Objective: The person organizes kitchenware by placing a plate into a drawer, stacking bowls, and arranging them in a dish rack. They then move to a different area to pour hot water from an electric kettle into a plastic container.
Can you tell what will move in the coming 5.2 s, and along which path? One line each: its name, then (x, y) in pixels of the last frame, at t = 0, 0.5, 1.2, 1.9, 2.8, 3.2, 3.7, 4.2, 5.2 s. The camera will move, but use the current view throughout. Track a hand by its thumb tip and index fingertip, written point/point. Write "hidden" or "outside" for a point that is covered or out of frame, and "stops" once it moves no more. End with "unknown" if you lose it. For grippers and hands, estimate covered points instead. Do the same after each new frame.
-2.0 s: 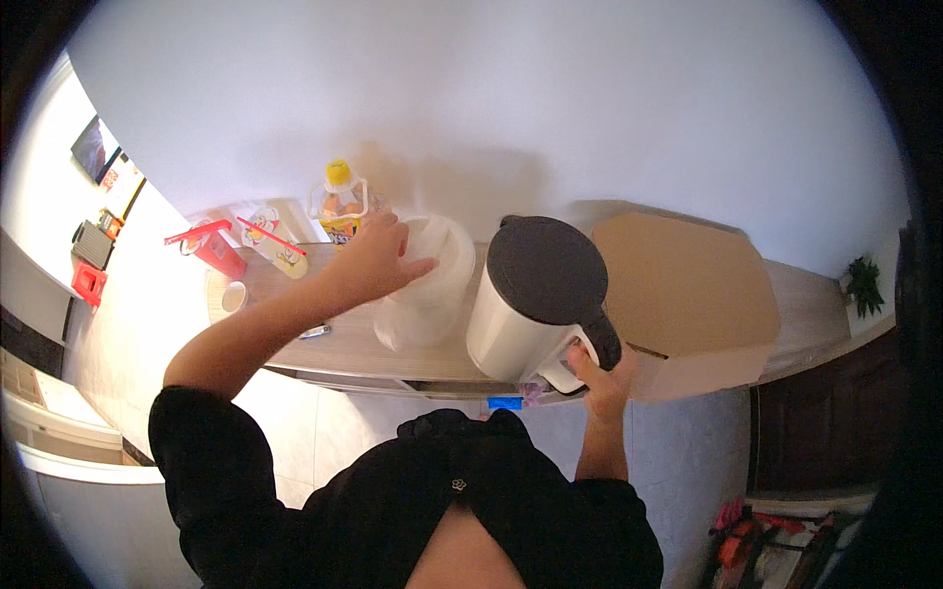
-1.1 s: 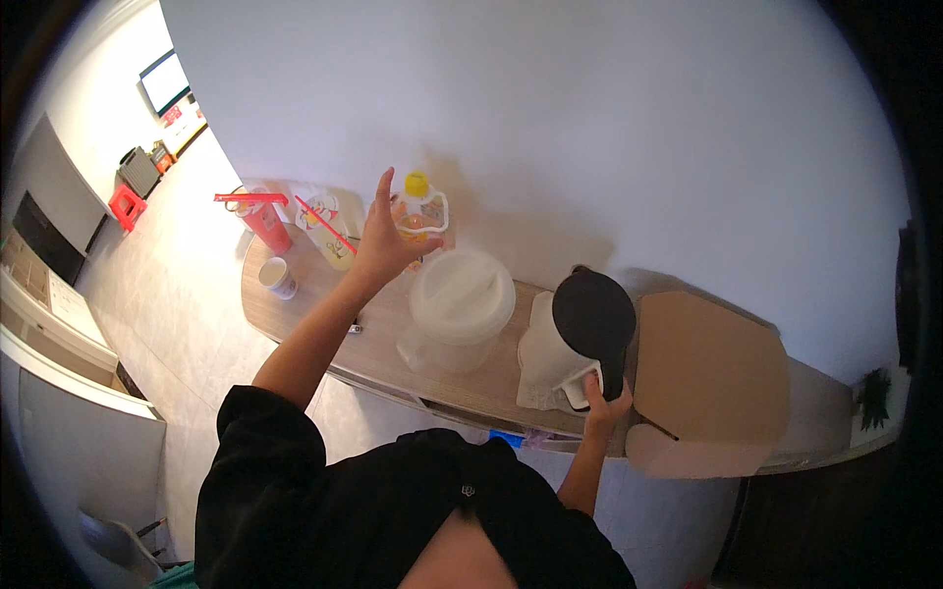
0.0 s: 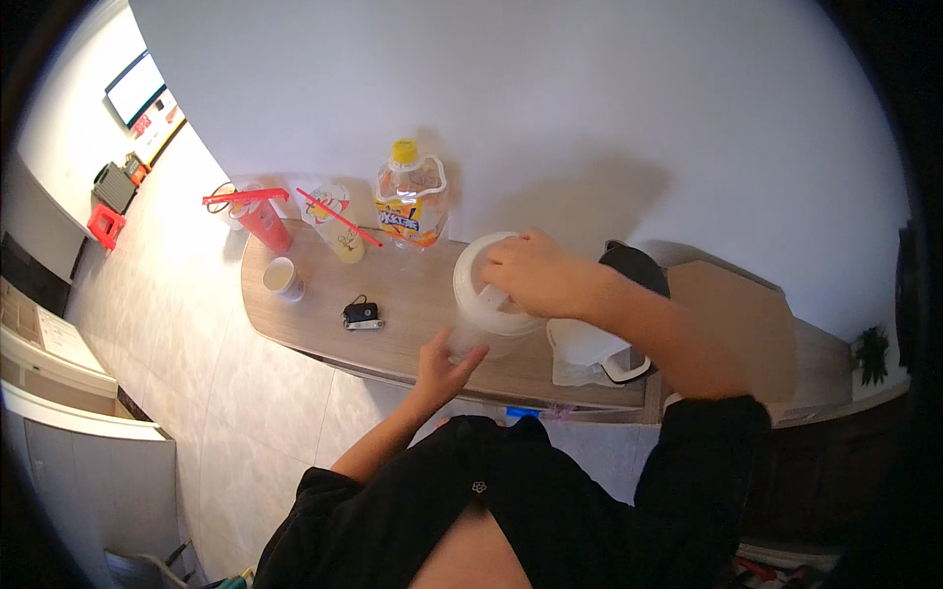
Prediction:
white electric kettle with black lid: (604, 327) (604, 327) (604, 327) (611, 310) (612, 315) (601, 335) (601, 334) (600, 320) (600, 292)
round white pitcher lid: (494, 280) (515, 220) (389, 345) (344, 334) (315, 355) (348, 346) (411, 317) (409, 299) (416, 315)
left hand: (484, 349)/(469, 333) (465, 348)/(440, 318) (324, 382)/(359, 340) (290, 377)/(324, 334) (274, 400)/(301, 362) (303, 382)/(345, 344) (360, 334)/(411, 308) (362, 333)/(400, 297) (368, 332)/(407, 301)
right hand: (514, 299)/(497, 282) (532, 225)/(523, 199) (493, 392)/(495, 365) (624, 353)/(628, 353) (679, 352)/(689, 342) (674, 355)/(679, 333) (683, 341)/(684, 321) (679, 320)/(684, 300) (674, 289)/(675, 268)

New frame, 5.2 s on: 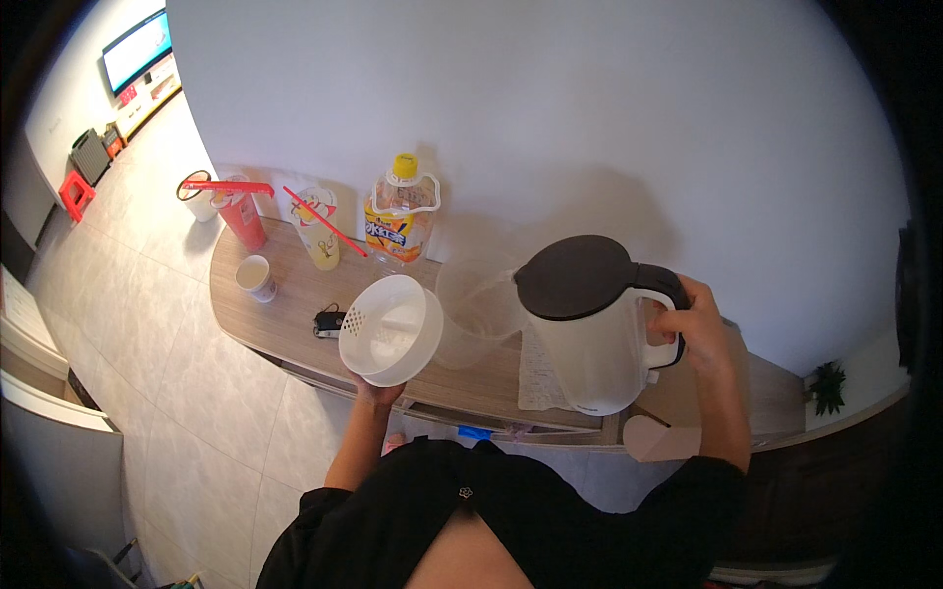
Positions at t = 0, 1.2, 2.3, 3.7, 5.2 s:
round white pitcher lid: (390, 330) (334, 386) (382, 338) stops
left hand: (343, 343)/(383, 315) (306, 415)/(319, 387) (531, 260)/(541, 258) (537, 264)/(536, 263) (539, 216)/(547, 221)
right hand: (656, 322)/(658, 304) (634, 304)/(643, 295) (653, 221)/(645, 280) (596, 208)/(627, 265) (645, 210)/(648, 264)

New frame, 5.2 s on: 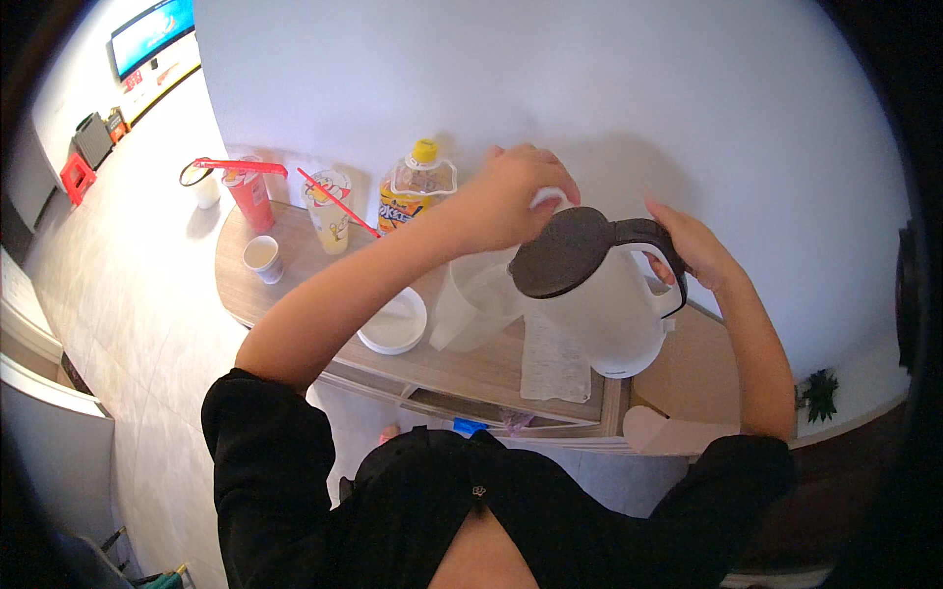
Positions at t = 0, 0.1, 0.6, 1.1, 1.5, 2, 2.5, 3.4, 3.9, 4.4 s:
white electric kettle with black lid: (595, 290) (594, 290) (596, 292) (600, 288) (599, 283) (597, 277) (596, 273) stops
left hand: (555, 202)/(561, 206) (534, 175)/(554, 181) (547, 194)/(543, 184) (565, 232)/(562, 225) (564, 238)/(556, 222) (440, 187)/(440, 177) (331, 484)/(342, 482) (358, 494)/(357, 491) (368, 494)/(366, 491) (356, 496)/(364, 491)
right hand: (651, 202)/(653, 253) (660, 210)/(652, 249) (674, 225)/(659, 264) (648, 204)/(647, 243) (632, 191)/(644, 238) (624, 185)/(642, 233) (621, 180)/(643, 229) (607, 174)/(630, 222) (605, 175)/(626, 220) (605, 175)/(623, 220)

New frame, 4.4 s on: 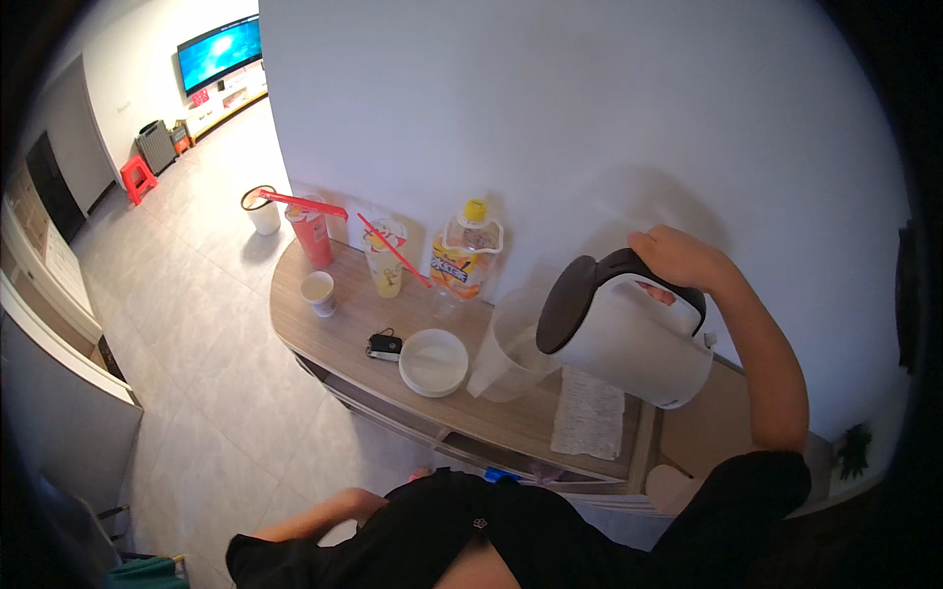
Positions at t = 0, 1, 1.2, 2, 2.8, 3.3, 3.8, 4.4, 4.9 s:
white electric kettle with black lid: (625, 328) (624, 329) (622, 328) (623, 326) (620, 325) (616, 322) (610, 321) (599, 323) (608, 320)
left hand: (375, 523)/(383, 520) (539, 303)/(569, 293) (545, 298)/(566, 291) (560, 289)/(555, 282) (554, 296)/(552, 286) (541, 297)/(541, 285) (530, 299)/(529, 286) (510, 297)/(510, 281) (478, 290)/(478, 287)
right hand: (636, 239)/(651, 282) (616, 226)/(648, 281) (598, 221)/(647, 283) (594, 238)/(639, 282) (578, 243)/(631, 282) (561, 243)/(613, 280) (540, 247)/(601, 275) (518, 240)/(576, 274) (522, 236)/(580, 270)

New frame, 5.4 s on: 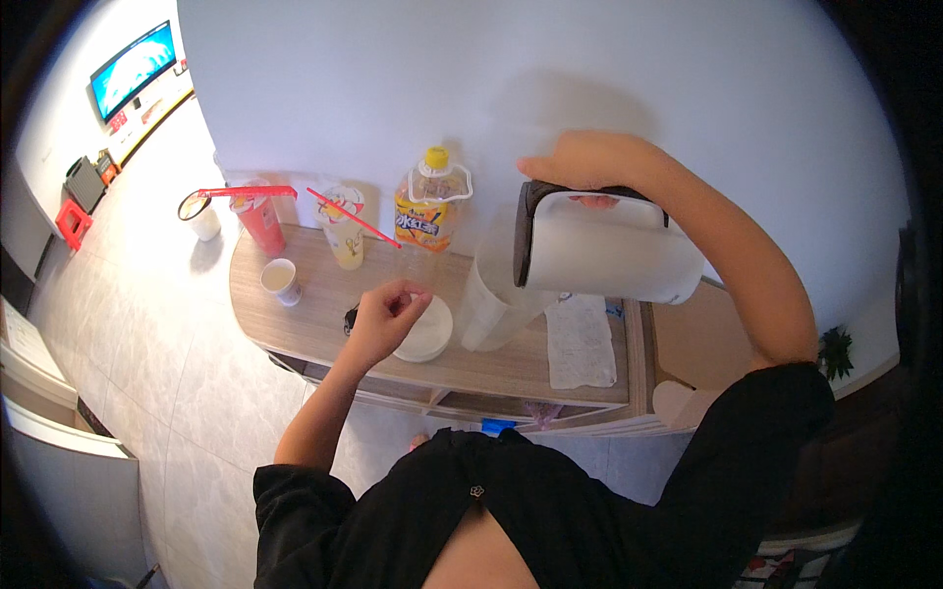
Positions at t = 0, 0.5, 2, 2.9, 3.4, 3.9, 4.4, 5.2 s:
white electric kettle with black lid: (607, 244) (624, 273) (659, 293) stops
translucent plastic pitcher: (497, 292) (497, 292) (497, 292) (518, 293) (525, 281) (531, 267) (534, 275) (534, 275)
round white pitcher lid: (423, 328) (423, 328) (423, 328) (423, 328) (423, 328) (423, 328) (416, 325) (490, 362)
left hand: (426, 299)/(421, 299) (401, 323)/(401, 325) (529, 402)/(540, 380) (450, 421)/(459, 415) (443, 416)/(450, 410) (475, 358)/(460, 314) (472, 355)/(471, 327) (473, 421)/(484, 413)
right hand: (523, 166)/(583, 196) (684, 187)/(682, 244) (621, 336)/(625, 335) (491, 345)/(483, 347) (540, 327)/(542, 335) (562, 296)/(573, 281) (577, 291)/(581, 271) (534, 344)/(497, 347)

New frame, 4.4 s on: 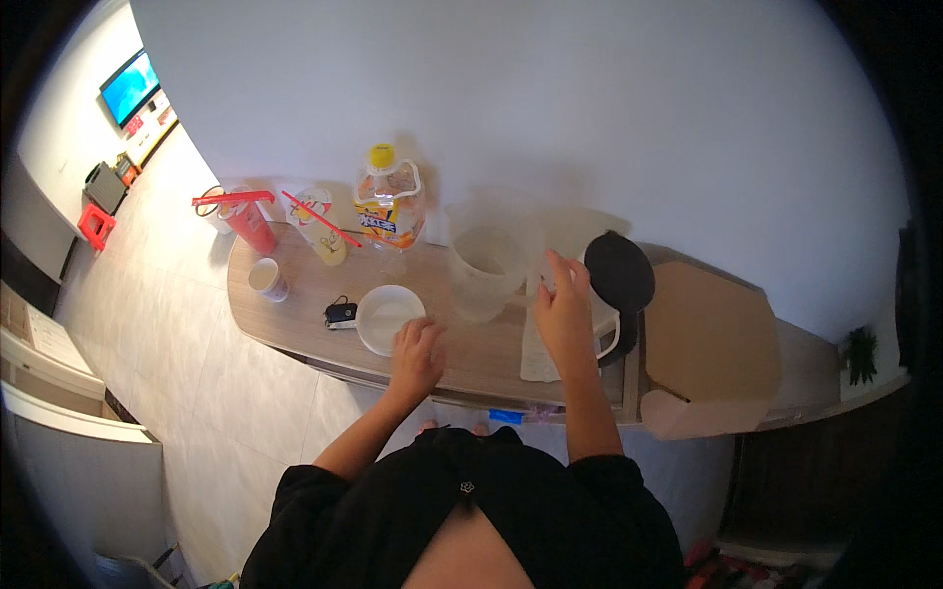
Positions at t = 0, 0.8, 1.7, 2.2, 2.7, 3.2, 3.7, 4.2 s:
round white pitcher lid: (389, 320) (453, 360) (517, 234) (505, 233) stops
left hand: (442, 351)/(440, 322) (423, 421)/(432, 414) (395, 412)/(403, 410) (457, 330)/(422, 281) (499, 296)/(450, 249) (434, 353)/(414, 326) (375, 390)/(365, 377) (379, 394)/(373, 383)
right hand: (545, 286)/(549, 265) (499, 343)/(463, 344) (529, 226)/(510, 206) (520, 222)/(496, 206) (524, 218)/(498, 207) (521, 219)/(497, 209) (509, 210)/(496, 203) (516, 214)/(499, 204)

